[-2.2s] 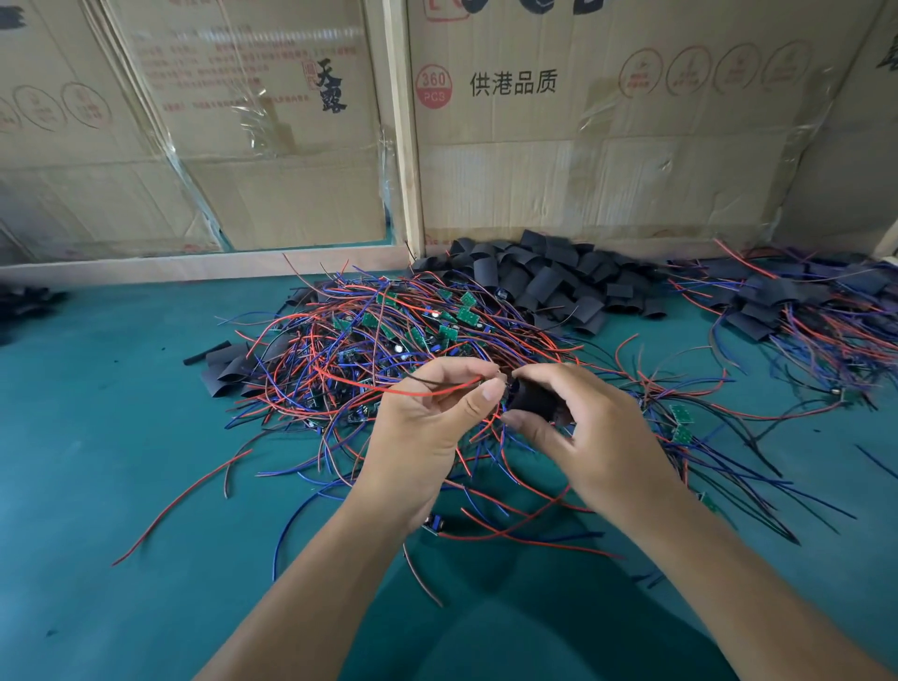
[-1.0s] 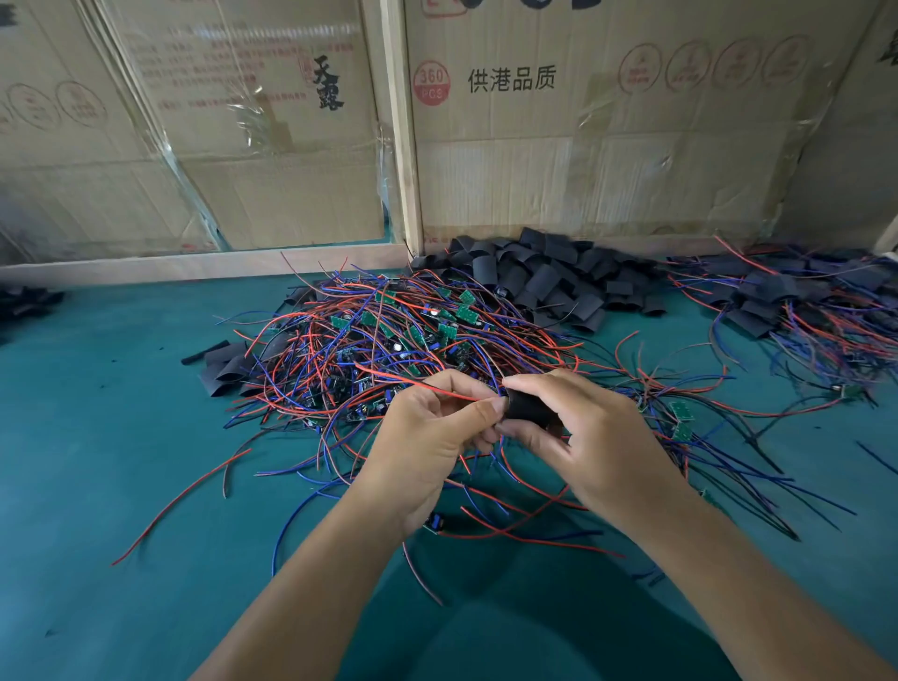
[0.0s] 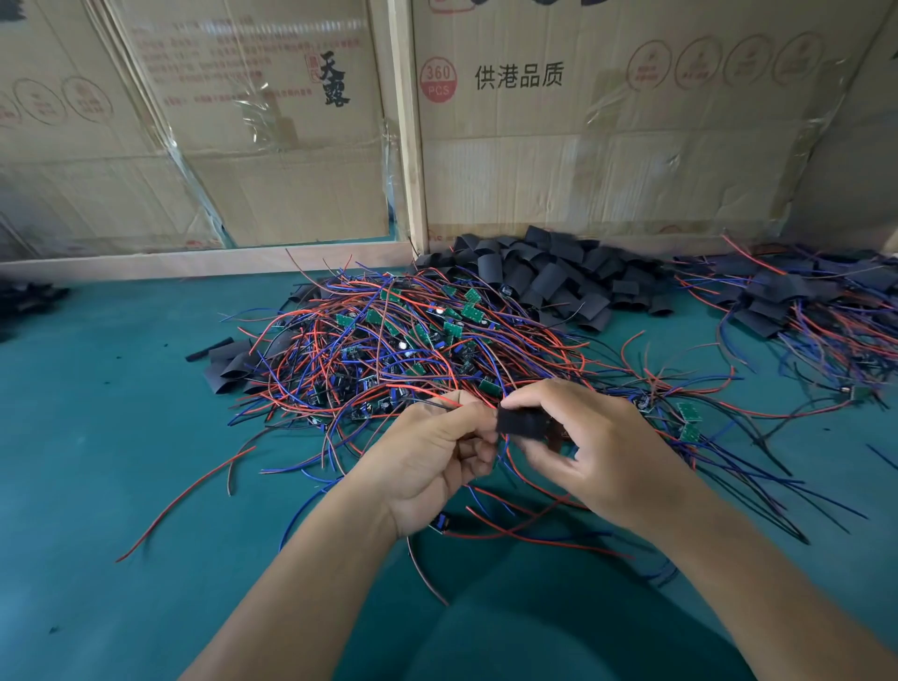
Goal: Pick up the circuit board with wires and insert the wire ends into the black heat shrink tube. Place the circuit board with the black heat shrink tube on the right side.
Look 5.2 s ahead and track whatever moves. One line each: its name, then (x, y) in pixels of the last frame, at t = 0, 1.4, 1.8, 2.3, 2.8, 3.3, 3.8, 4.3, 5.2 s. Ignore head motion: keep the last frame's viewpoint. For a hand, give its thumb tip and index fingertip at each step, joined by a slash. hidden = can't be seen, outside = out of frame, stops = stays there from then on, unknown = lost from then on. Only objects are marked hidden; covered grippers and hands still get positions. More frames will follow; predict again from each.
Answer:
small circuit board with wires: (439, 522) (436, 518) (527, 413) hidden hidden hidden hidden hidden hidden
small circuit board with wires: hidden hidden hidden hidden hidden (486, 328) (522, 202) (430, 352) (402, 342)
left hand: (497, 426)/(482, 428) (401, 366)/(386, 406) (342, 322)/(351, 363) (394, 343)/(393, 384) (397, 347)/(392, 388) (407, 350)/(403, 390) (344, 328)/(372, 362) (452, 345)/(464, 387) (416, 337)/(440, 371)
right hand: (524, 437)/(507, 407) (414, 531)/(432, 495) (498, 417)/(521, 403) (657, 409)/(703, 421) (485, 382)/(490, 375) (475, 333)/(489, 325) (507, 205)/(520, 202) (460, 388)/(433, 315) (574, 242)/(594, 241)

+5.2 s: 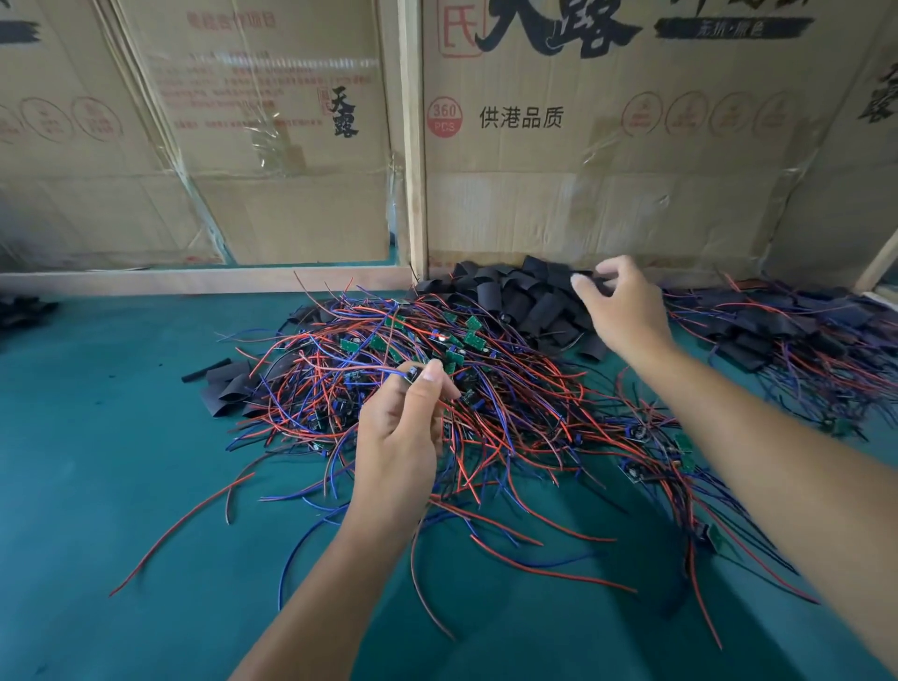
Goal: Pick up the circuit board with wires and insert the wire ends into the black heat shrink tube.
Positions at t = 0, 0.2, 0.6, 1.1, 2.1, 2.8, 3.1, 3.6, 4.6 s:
small circuit board with wires: (415, 374) (423, 376) (460, 401) (418, 370) (384, 366) (383, 365) (390, 364) (395, 366) (459, 388)
black heat shrink tube: (600, 285) (537, 329) (513, 435) (576, 436) (497, 508) (510, 496) (511, 495) (508, 492) (535, 444)
left hand: (430, 368)/(452, 403) (446, 375)/(464, 415) (486, 404)/(492, 451) (446, 377)/(456, 423) (386, 343)/(404, 378) (384, 340)/(404, 375) (393, 342)/(411, 377) (396, 340)/(425, 377) (482, 384)/(511, 386)
right hand: (574, 275)/(592, 275) (533, 314)/(527, 323) (496, 473)/(474, 419) (541, 465)/(547, 440) (472, 541)/(471, 502) (473, 524)/(481, 492) (474, 526)/(480, 487) (472, 525)/(482, 486) (509, 467)/(516, 426)

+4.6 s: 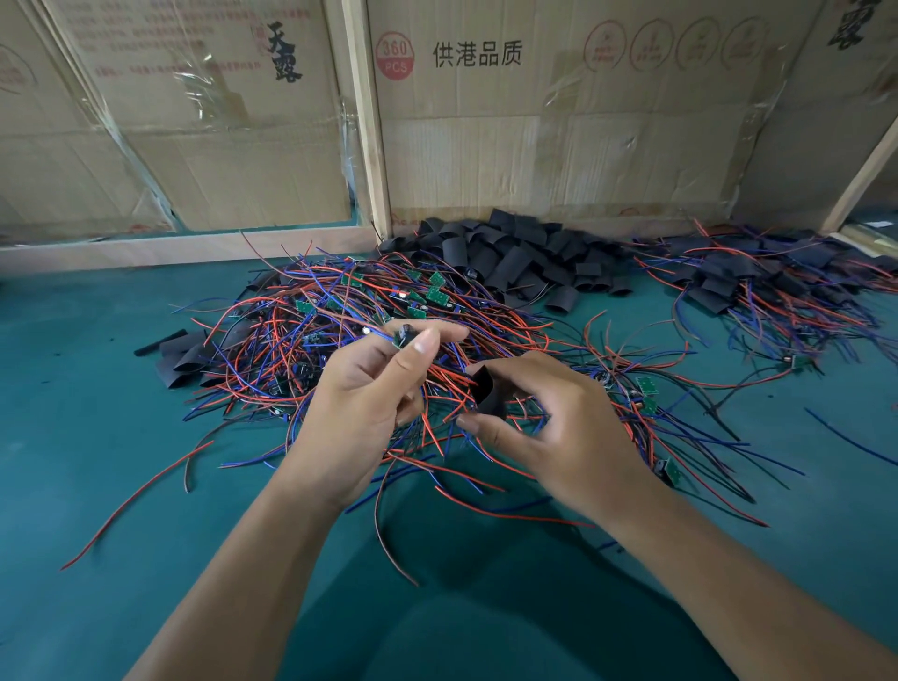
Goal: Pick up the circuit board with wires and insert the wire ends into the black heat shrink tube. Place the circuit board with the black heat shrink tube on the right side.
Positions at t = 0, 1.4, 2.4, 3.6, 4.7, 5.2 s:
small circuit board with wires: (406, 336) (485, 368) (470, 396) (481, 373) hidden hidden
black heat shrink tube: (490, 390) (514, 380) (495, 401) (498, 374) hidden hidden
left hand: (428, 329)/(461, 332) (471, 362)/(474, 362) (473, 396)/(455, 402) (453, 366)/(464, 377) (440, 353)/(448, 373) (429, 350)/(438, 371)
right hand: (463, 414)/(472, 375) (483, 397)/(496, 356) (473, 420)/(483, 365) (505, 377)/(505, 359) (701, 316)/(710, 315) (551, 304)/(562, 277)

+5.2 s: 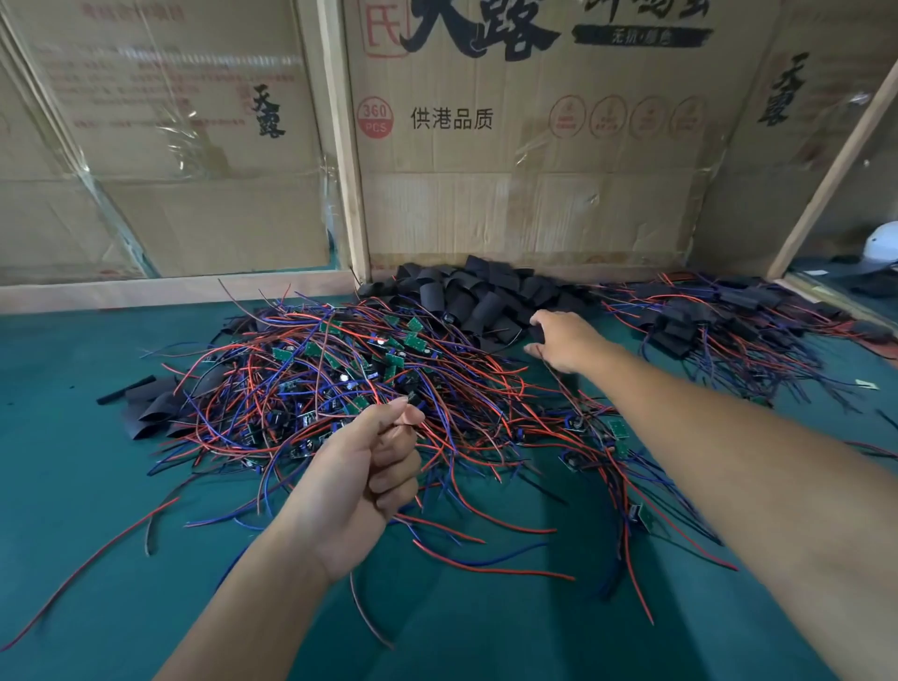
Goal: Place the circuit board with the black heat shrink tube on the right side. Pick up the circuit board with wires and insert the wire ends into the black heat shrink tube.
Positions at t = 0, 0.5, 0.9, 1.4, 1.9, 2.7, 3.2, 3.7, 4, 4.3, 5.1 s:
black heat shrink tube: (535, 334) (482, 365) (448, 443) (458, 435) (517, 416) (498, 433) (494, 441) (526, 428) (525, 432) (497, 438) (469, 471)
small circuit board with wires: hidden hidden hidden hidden hidden hidden (373, 371) (420, 395) (391, 389) (370, 377) (331, 374)
left hand: (407, 401)/(416, 422) (434, 405)/(455, 440) (469, 441)/(458, 488) (466, 429)/(476, 496) (472, 448)/(463, 464) (360, 362)/(377, 368) (368, 375)/(376, 356) (393, 389)/(423, 374) (378, 383)/(380, 372) (356, 374)/(361, 370) (314, 353)/(323, 358)
right hand: (525, 347)/(535, 321) (459, 391)/(475, 339) (449, 476)/(444, 422) (465, 458)/(454, 440) (505, 412)/(486, 425) (487, 432)/(480, 437) (481, 440)/(477, 447) (504, 413)/(507, 439) (499, 417)/(502, 442) (478, 440)/(487, 437) (451, 488)/(454, 471)

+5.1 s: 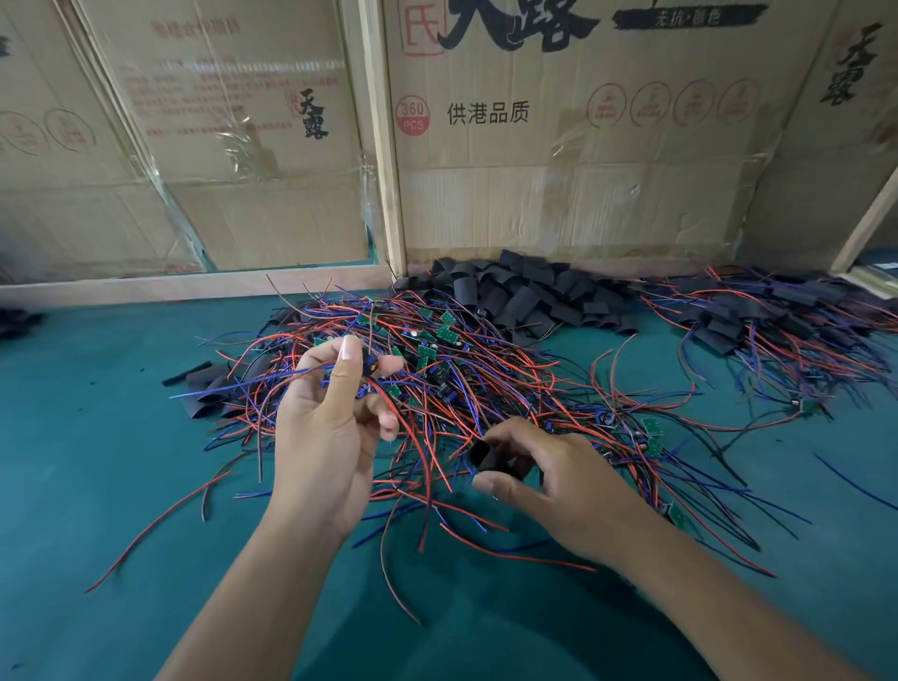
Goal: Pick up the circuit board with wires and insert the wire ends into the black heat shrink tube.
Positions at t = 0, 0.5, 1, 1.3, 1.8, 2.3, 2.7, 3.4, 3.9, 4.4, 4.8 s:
black heat shrink tube: (494, 458) (464, 491) (457, 491) (475, 451) (509, 430) (513, 425) (516, 420) (507, 440) (497, 447) (592, 375) hidden
small circuit board with wires: (365, 361) (342, 355) (345, 351) (399, 371) (484, 417) (483, 412) (483, 411) (474, 438) (472, 444) (568, 371) hidden
left hand: (350, 340)/(358, 346) (323, 329)/(348, 334) (329, 329)/(348, 335) (393, 353)/(392, 361) (486, 403)/(473, 411) (477, 407)/(471, 415) (469, 402)/(473, 411) (475, 434)/(491, 452) (474, 442)/(474, 451) (446, 400)/(458, 393) (473, 413)/(471, 401)
right hand: (476, 473)/(480, 458) (445, 524)/(452, 492) (438, 523)/(449, 489) (462, 476)/(460, 441) (486, 449)/(494, 411) (492, 444)/(500, 406) (498, 441)/(506, 398) (494, 448)/(495, 419) (504, 469)/(489, 436) (585, 384)/(590, 365) (755, 278)/(771, 253)

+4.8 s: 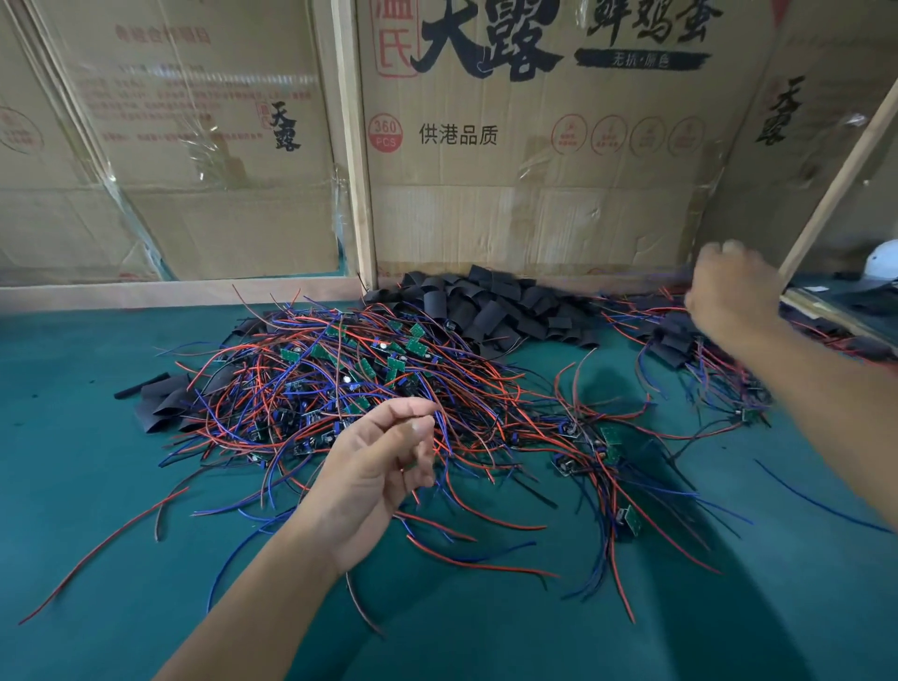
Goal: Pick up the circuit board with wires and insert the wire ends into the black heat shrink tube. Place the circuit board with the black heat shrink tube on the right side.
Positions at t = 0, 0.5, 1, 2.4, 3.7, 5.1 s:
black heat shrink tube: hidden (586, 336) (604, 323) (466, 454) (478, 451) (539, 407)
left hand: (441, 423)/(440, 411) (460, 451)/(445, 455) (463, 454)/(450, 460) (396, 342)/(397, 347) (429, 343)/(427, 328) (425, 406)/(446, 420)
right hand: (703, 297)/(716, 275) (586, 347)/(585, 323) (595, 329)/(615, 314) (469, 470)/(454, 438) (482, 458)/(467, 446) (527, 411)/(530, 407)

